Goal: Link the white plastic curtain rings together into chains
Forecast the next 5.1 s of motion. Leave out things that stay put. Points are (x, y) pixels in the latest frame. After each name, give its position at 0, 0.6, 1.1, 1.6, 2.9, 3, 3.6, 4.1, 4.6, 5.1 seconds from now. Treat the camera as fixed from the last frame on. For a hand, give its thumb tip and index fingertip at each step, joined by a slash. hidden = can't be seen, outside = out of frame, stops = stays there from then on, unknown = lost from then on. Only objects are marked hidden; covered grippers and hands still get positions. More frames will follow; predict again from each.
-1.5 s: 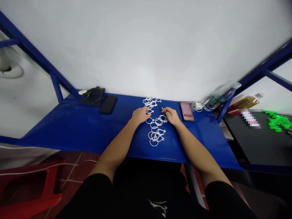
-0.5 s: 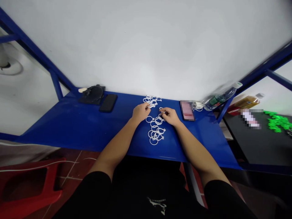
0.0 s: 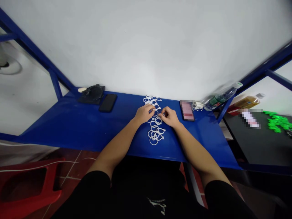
white plastic curtain ring: (160, 115) (170, 105) (171, 104) (169, 104) (162, 112) hidden hidden hidden hidden hidden
white plastic curtain ring: (154, 110) (150, 107) (149, 106) (149, 105) (151, 110) hidden hidden hidden hidden hidden
white plastic curtain ring: hidden hidden hidden hidden hidden hidden (153, 104) (158, 110) (171, 105) (170, 106)
left hand: (153, 110)/(155, 109) (152, 107)/(154, 105) (151, 106)/(152, 105) (147, 107)/(151, 108) (153, 109)/(155, 107) (150, 108)/(152, 104) (152, 107)/(154, 102) (158, 112)/(160, 107) (152, 105)/(154, 103) (146, 103)/(150, 103)
right hand: (159, 115)/(161, 113) (171, 103)/(170, 102) (174, 105)/(170, 103) (172, 106)/(171, 107) (162, 111)/(160, 110) (160, 112)/(159, 111) (161, 110)/(160, 107) (160, 110)/(160, 108) (172, 104)/(172, 103) (173, 105)/(171, 104)

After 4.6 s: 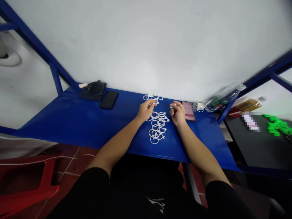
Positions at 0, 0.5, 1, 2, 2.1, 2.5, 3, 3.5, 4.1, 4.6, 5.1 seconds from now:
white plastic curtain ring: (172, 105) (172, 106) (170, 105) (164, 110) (164, 109) (165, 108) (161, 112) hidden hidden hidden hidden
white plastic curtain ring: (153, 103) (150, 106) (152, 106) (156, 110) (156, 110) (156, 110) (154, 111) hidden hidden hidden hidden
white plastic curtain ring: hidden hidden hidden hidden hidden hidden hidden hidden (159, 103) (177, 113) (168, 118)
left hand: (154, 104)/(156, 102) (148, 102)/(152, 102) (151, 105)/(157, 104) (154, 109)/(159, 106) (154, 109)/(159, 105) (156, 109)/(160, 107) (156, 108)/(157, 108) (150, 108)/(152, 106) (149, 106)/(151, 105) (151, 105)/(154, 105) (150, 106)/(153, 107)
right hand: (173, 104)/(174, 103) (174, 105)/(173, 104) (173, 107)/(172, 108) (165, 111)/(162, 107) (165, 111)/(162, 107) (165, 109)/(163, 107) (163, 109)/(163, 108) (164, 106)/(162, 104) (160, 102)/(159, 103) (172, 105)/(174, 108) (163, 113)/(165, 110)

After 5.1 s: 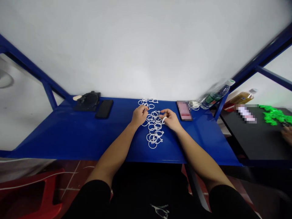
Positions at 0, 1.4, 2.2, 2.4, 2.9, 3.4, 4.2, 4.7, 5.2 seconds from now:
white plastic curtain ring: (164, 120) (164, 112) (167, 110) (166, 111) (165, 114) (163, 118) hidden hidden hidden
white plastic curtain ring: (151, 106) (151, 106) (151, 106) (151, 106) (151, 106) (151, 106) (151, 107) (164, 114) (168, 112)
left hand: (145, 110)/(148, 111) (145, 111)/(149, 113) (153, 117)/(156, 111) (155, 117)/(157, 113) (148, 110)/(147, 104) (148, 111)/(147, 109) (142, 107)/(145, 105) (149, 110)/(151, 108) (148, 108)/(150, 105)
right hand: (158, 116)/(161, 113) (168, 108)/(166, 108) (171, 112)/(167, 109) (171, 113)/(168, 111) (167, 110)/(167, 106) (162, 112)/(162, 108) (155, 108)/(150, 107) (164, 111)/(164, 109) (170, 108)/(170, 107)

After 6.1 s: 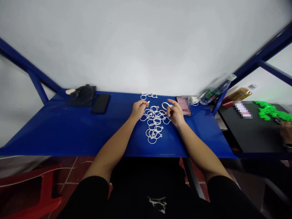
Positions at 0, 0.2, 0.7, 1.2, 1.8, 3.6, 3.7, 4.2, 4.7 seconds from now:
white plastic curtain ring: (166, 105) (165, 110) (165, 109) (164, 108) (161, 109) hidden hidden hidden hidden
white plastic curtain ring: hidden hidden hidden hidden hidden hidden (142, 100) (150, 98) (148, 103)
left hand: (144, 105)/(148, 105) (143, 105)/(146, 106) (141, 103)/(147, 101) (145, 102)/(151, 99) (147, 104)/(153, 99) (156, 116)/(159, 115) (156, 117)/(159, 116) (150, 105)/(149, 97) (148, 100)/(147, 102)
right hand: (169, 106)/(168, 101) (167, 105)/(164, 104) (165, 107)/(164, 104) (164, 108)/(163, 105) (162, 109)/(161, 106) unknown

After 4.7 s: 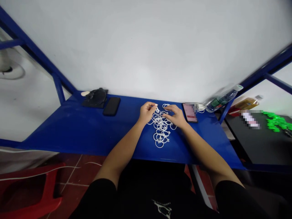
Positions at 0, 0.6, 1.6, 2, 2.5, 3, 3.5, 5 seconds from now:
white plastic curtain ring: (156, 108) (156, 103) (151, 104) (154, 105) (154, 107) (157, 111) hidden hidden
white plastic curtain ring: hidden (174, 115) (180, 110) (179, 111) (177, 112) (176, 111) (171, 113) (178, 113)
white plastic curtain ring: (166, 106) (166, 106) (166, 106) (166, 106) (166, 106) (166, 106) (166, 106) (154, 108)
left hand: (157, 105)/(156, 106) (153, 104)/(151, 104) (148, 103)/(149, 101) (149, 106)/(151, 103) (154, 109)/(156, 103) (159, 112)/(161, 113) (157, 112)/(158, 112) (154, 104)/(152, 104)
right hand: (162, 115)/(163, 110) (171, 113)/(172, 110) (178, 109)/(181, 106) (181, 107)/(181, 105) (179, 108)/(178, 105) (181, 112)/(179, 110) (175, 116)/(172, 111) (180, 111)/(179, 107)

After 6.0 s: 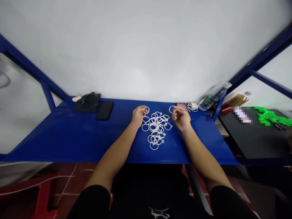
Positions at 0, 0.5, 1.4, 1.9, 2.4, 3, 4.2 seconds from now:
pile of white plastic curtain rings: (156, 128) (156, 128) (156, 128) (156, 128) (156, 128) (157, 130) (152, 110)
white plastic curtain ring: (172, 109) (174, 107) (171, 107) (171, 109) (166, 114) hidden hidden
white plastic curtain ring: (146, 110) (148, 108) (149, 109) (149, 110) (154, 115) hidden hidden
left hand: (143, 109)/(145, 107) (145, 110)/(148, 106) (147, 113)/(150, 103) (150, 110)/(151, 105) (156, 116)/(157, 112) (159, 127)/(158, 116) (154, 120)/(153, 105)
right hand: (178, 111)/(175, 107) (177, 112)/(179, 110) (171, 110)/(171, 109) (170, 111)/(171, 110) (162, 118)/(164, 115) (159, 133)/(157, 115) (150, 114)/(151, 104)

